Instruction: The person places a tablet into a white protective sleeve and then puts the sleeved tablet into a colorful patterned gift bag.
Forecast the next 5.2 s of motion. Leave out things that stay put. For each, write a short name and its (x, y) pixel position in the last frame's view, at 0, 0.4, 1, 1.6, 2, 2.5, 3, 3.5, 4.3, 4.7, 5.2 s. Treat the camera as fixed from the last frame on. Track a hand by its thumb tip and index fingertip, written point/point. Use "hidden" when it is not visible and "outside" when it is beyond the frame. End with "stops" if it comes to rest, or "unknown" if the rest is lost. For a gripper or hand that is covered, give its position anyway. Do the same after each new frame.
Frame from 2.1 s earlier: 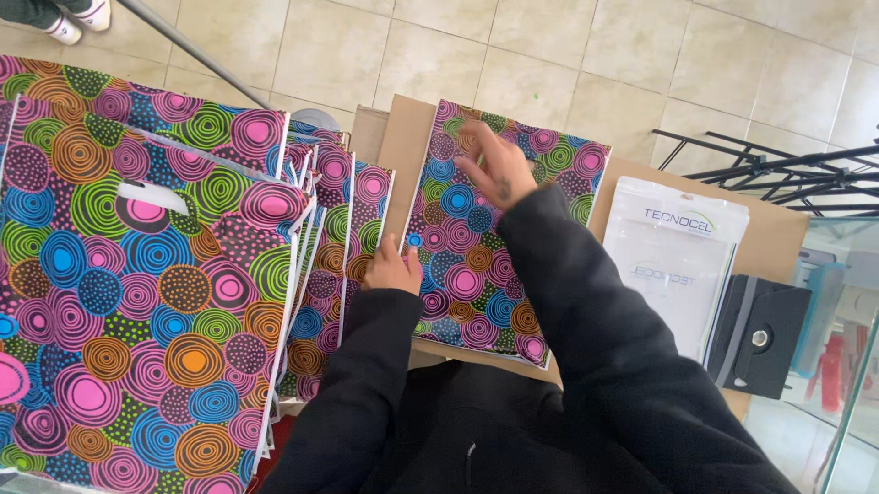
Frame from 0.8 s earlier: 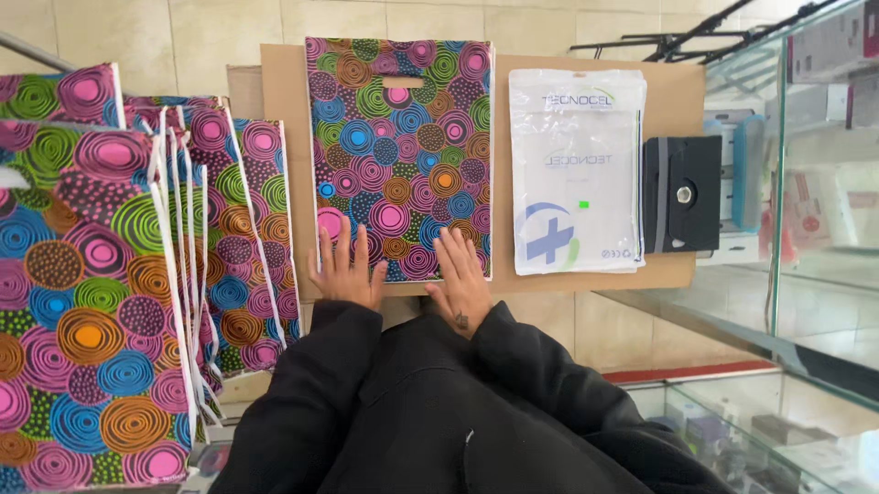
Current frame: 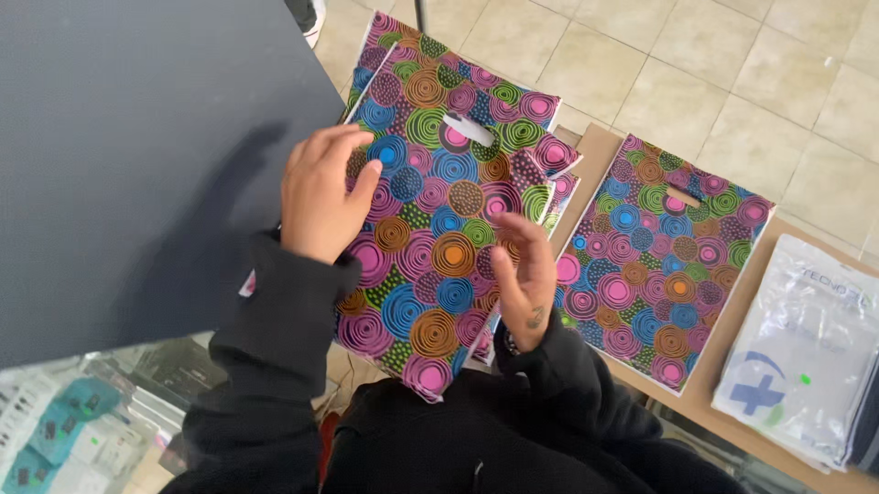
colorful circle-patterned gift bag: (429, 226) (439, 224) (473, 207) (762, 368) (786, 333) (682, 270) (682, 267) (649, 275) (638, 278) (630, 279) (701, 232)
white Tecnocel plastic sleeve: hidden hidden hidden hidden hidden hidden hidden hidden (804, 344) outside (728, 260)
light blue tablet case: hidden hidden hidden hidden hidden hidden hidden hidden hidden outside (650, 269)
left hand: (373, 158)/(366, 137) (380, 91)/(378, 65) (403, 42)/outside (626, 269)/(611, 250) (598, 321)/(552, 276) (584, 304)/(571, 260) (556, 281)/(545, 248) (564, 255)/(532, 220) (603, 271)/(589, 234) (604, 289)/(587, 239) (595, 279)/(571, 239)
right hand: (493, 256)/(500, 218) (507, 224)/(532, 224) (543, 247)/(560, 223) (847, 388)/outside (867, 388)/outside outside outside (755, 329)/(736, 316) (788, 350)/(794, 332) outside (851, 324)/(870, 299)

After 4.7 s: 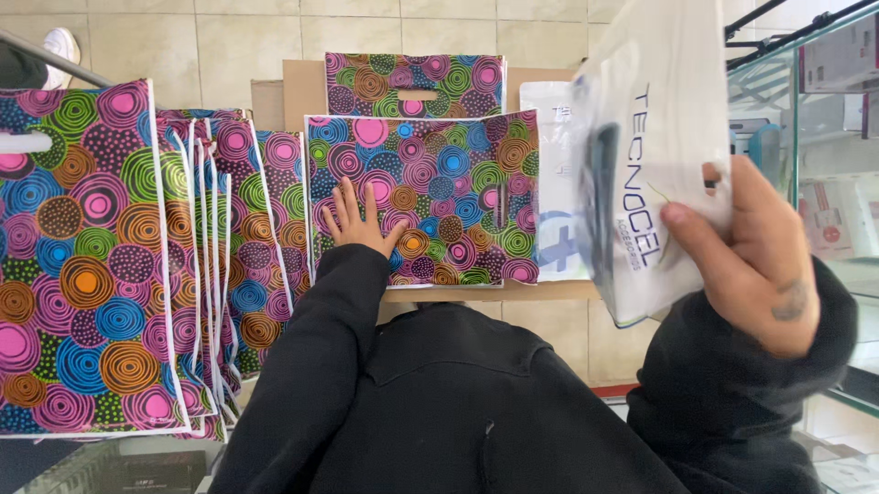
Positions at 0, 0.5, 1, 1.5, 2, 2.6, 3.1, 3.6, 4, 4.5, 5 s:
colorful circle-patterned gift bag: (423, 200) (438, 130) stops
white Tecnocel plastic sleeve: (652, 172) (449, 158) (413, 204) (395, 201) (399, 203) (416, 213) (412, 219) (419, 186) (462, 124) (566, 176) (591, 168)
light blue tablet case: (602, 199) (389, 206) (385, 223) (376, 219) (378, 218) (378, 225) (346, 215) (490, 221) (672, 235) (864, 229) (735, 186)
left hand: (408, 222)/(368, 181) (365, 233)/(338, 198) (406, 232)/(383, 206) (480, 218)/(470, 214) (453, 227)/(447, 223) (466, 247)/(465, 256) (480, 217)/(468, 191) (430, 156)/(408, 143) (420, 63)/(412, 82) (524, 147)/(513, 152) (586, 161)/(565, 125)
right hand: (667, 215)/(682, 198) (538, 185)/(547, 148) (498, 213)/(487, 207) (489, 219)/(477, 216) (493, 227)/(488, 219) (437, 233)/(436, 235) (427, 221)/(427, 208) (550, 244)/(551, 217) (687, 306)/(690, 277) (864, 306)/(863, 267) (776, 252)/(766, 222)

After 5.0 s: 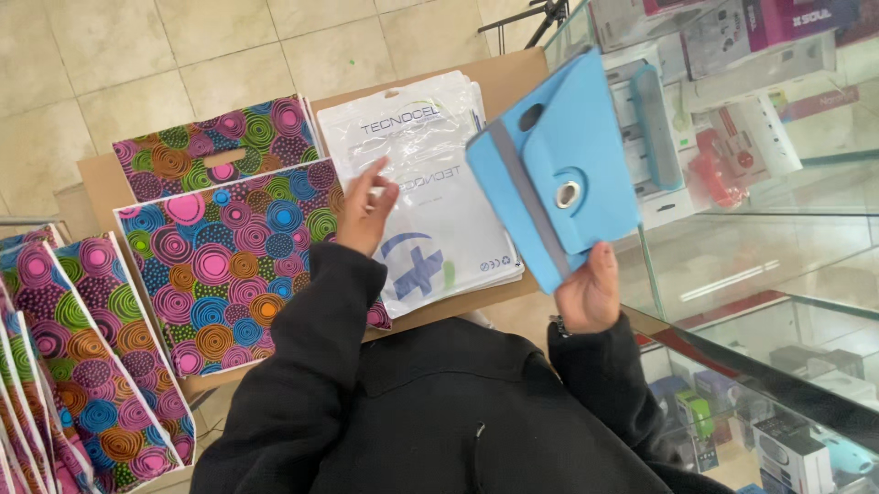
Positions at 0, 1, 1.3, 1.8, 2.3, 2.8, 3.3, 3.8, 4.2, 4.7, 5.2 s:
colorful circle-patterned gift bag: (236, 263) (236, 263) (236, 263) (225, 281) outside (196, 251) (211, 249) (218, 246) (239, 249) stops
light blue tablet case: (556, 176) (548, 195) stops
left hand: (397, 191)/(368, 158) (474, 176)/(448, 185) (281, 189)/(273, 187) (203, 218)/(187, 204) (41, 277)/(59, 272) (203, 311)/(192, 314) (335, 315)/(321, 272) (351, 339)/(326, 277) (359, 346)/(329, 279) (353, 340)/(327, 279) (308, 321)/(292, 282)
right hand: (603, 241)/(594, 207) (554, 245)/(555, 269) (465, 236)/(479, 256) (336, 275)/(351, 292) (311, 261)/(329, 247) (327, 285)/(363, 278) (359, 319)/(369, 274) (345, 245)/(345, 216) (316, 126)/(301, 113) (266, 177)/(279, 174) (222, 211)/(221, 201)

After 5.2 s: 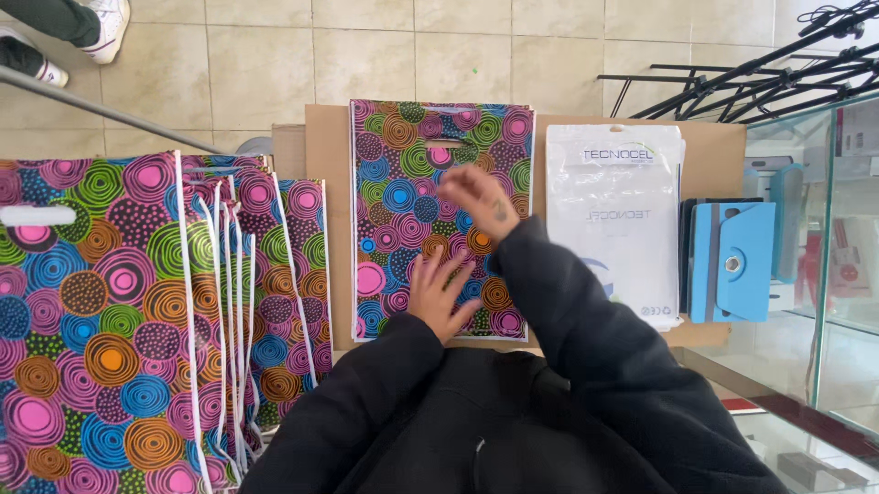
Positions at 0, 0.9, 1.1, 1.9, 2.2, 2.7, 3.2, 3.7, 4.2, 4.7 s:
colorful circle-patterned gift bag: (93, 329) (93, 329) (93, 329) (93, 329) (174, 291) (70, 294) (398, 246) (560, 191) (440, 222) (441, 234)
left hand: (479, 306)/(471, 264) (422, 313)/(398, 280) (396, 370)/(371, 361) outside outside outside outside (390, 360)/(328, 327) (377, 316)/(353, 279) (367, 307)/(355, 278)
right hand: (451, 182)/(450, 173) (468, 340)/(484, 298) (445, 362)/(436, 325) (173, 352)/(180, 315) (218, 290)/(252, 277) (202, 308)/(194, 275) (430, 396)/(470, 350) (570, 295)/(589, 274) (607, 258)/(687, 234) (574, 231)/(596, 211)

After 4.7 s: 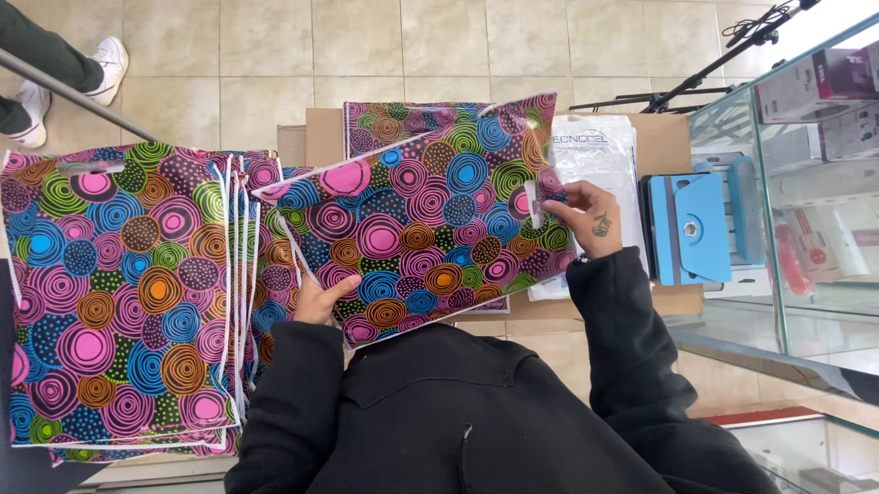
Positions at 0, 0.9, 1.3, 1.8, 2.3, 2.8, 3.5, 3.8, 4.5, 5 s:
colorful circle-patterned gift bag: (426, 220) (404, 227) (411, 226) (399, 227) (411, 164) stops
white Tecnocel plastic sleeve: hidden hidden (542, 216) (521, 182) (421, 233) (403, 239) (403, 240) (403, 239) (408, 238) (409, 245)
left hand: (359, 275)/(348, 249) (360, 251)/(310, 214) (389, 249)/(357, 227) (397, 246)/(369, 218) (360, 257)/(321, 237) (473, 271)/(461, 257) (463, 265)/(457, 262) (453, 261)/(444, 262) (439, 254)/(428, 272) (472, 276)/(460, 291)
right hand: (541, 204)/(559, 187) (506, 201)/(486, 201) (532, 210)/(540, 190) (528, 226)/(522, 178) (478, 230)/(482, 208) (481, 247)/(469, 241) (462, 250)/(466, 253) (466, 254)/(471, 255) (475, 253)/(469, 249) (446, 257)/(449, 244)

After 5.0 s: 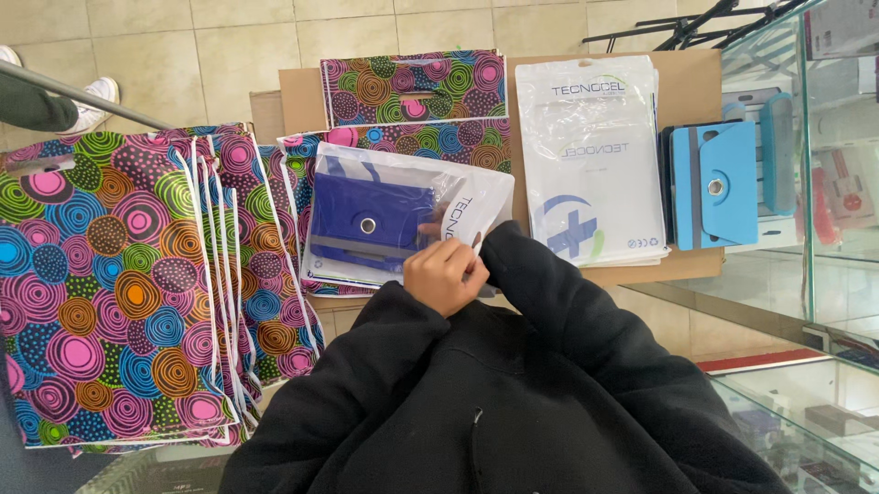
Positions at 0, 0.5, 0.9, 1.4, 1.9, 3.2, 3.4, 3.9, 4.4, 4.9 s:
colorful circle-patterned gift bag: (409, 140) (409, 140) (409, 140) (409, 140) (409, 140) (409, 140) (409, 140) (401, 208) (362, 104) (411, 159)
white Tecnocel plastic sleeve: (405, 220) (413, 221) (411, 184) (521, 140) (565, 172) (592, 162) stops
dark blue tablet case: (371, 224) (408, 223) (565, 205) (809, 242) (788, 170) (727, 185) stops
left hand: (472, 256)/(459, 275) (451, 180)/(436, 157) (400, 140)/(374, 137) (474, 74)/(470, 88) (530, 127)/(495, 118) (675, 164)/(631, 176) (532, 139)/(517, 146) (335, 143)/(324, 127) (293, 121)/(301, 137) (373, 258)/(313, 212)
right hand: (445, 231)/(448, 217) (432, 213)/(454, 175) (615, 229)/(622, 201) (772, 311)/(775, 280) (823, 242)/(811, 207) (689, 231)/(695, 245) (605, 231)/(615, 237) (469, 251)/(480, 255) (464, 217)/(458, 217) (504, 252)/(509, 245)

